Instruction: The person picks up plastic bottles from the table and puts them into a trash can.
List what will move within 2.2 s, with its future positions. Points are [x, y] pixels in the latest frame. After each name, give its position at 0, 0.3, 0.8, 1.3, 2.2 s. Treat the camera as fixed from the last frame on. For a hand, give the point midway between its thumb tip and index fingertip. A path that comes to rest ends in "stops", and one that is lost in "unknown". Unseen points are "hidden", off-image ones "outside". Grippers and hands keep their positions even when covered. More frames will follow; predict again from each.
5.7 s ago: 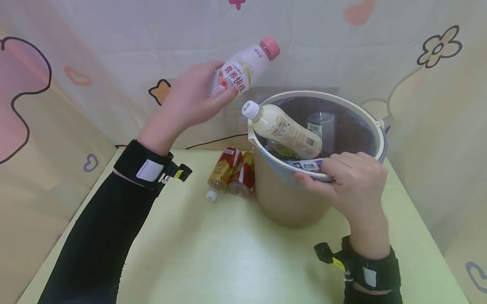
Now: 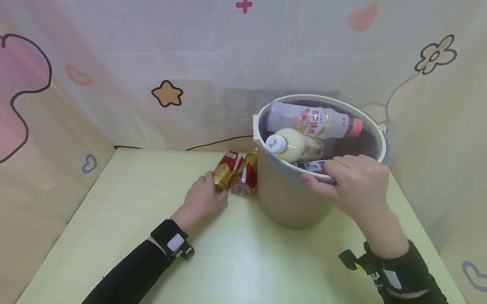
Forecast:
red and gold tea bottle: [226, 171] [224, 173] [223, 170] [210, 162] [245, 77]
left hand: [224, 182] [222, 182] [224, 172] [211, 162] [241, 85]

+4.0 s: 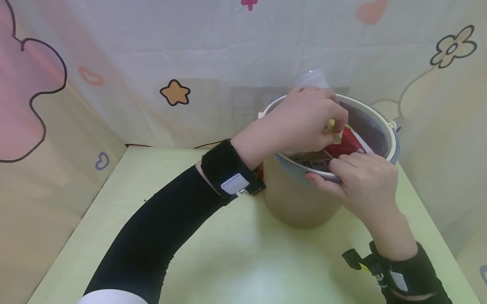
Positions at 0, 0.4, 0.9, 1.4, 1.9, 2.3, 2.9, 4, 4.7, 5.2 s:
red and gold tea bottle: [341, 138] [334, 133] stops
red and gold tea bottle: [254, 170] [254, 170] [254, 170] [254, 170] [256, 169] [255, 168] [256, 166] [246, 161] [237, 78] [293, 66]
left hand: [332, 135] [318, 113] [253, 99] [246, 148] [255, 161] [258, 165] [259, 168] [245, 159] [234, 87] [283, 80]

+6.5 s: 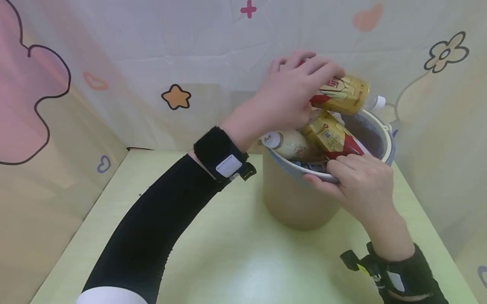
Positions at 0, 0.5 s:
red and gold tea bottle: [342, 94] [361, 109]
left hand: [324, 95] [346, 115]

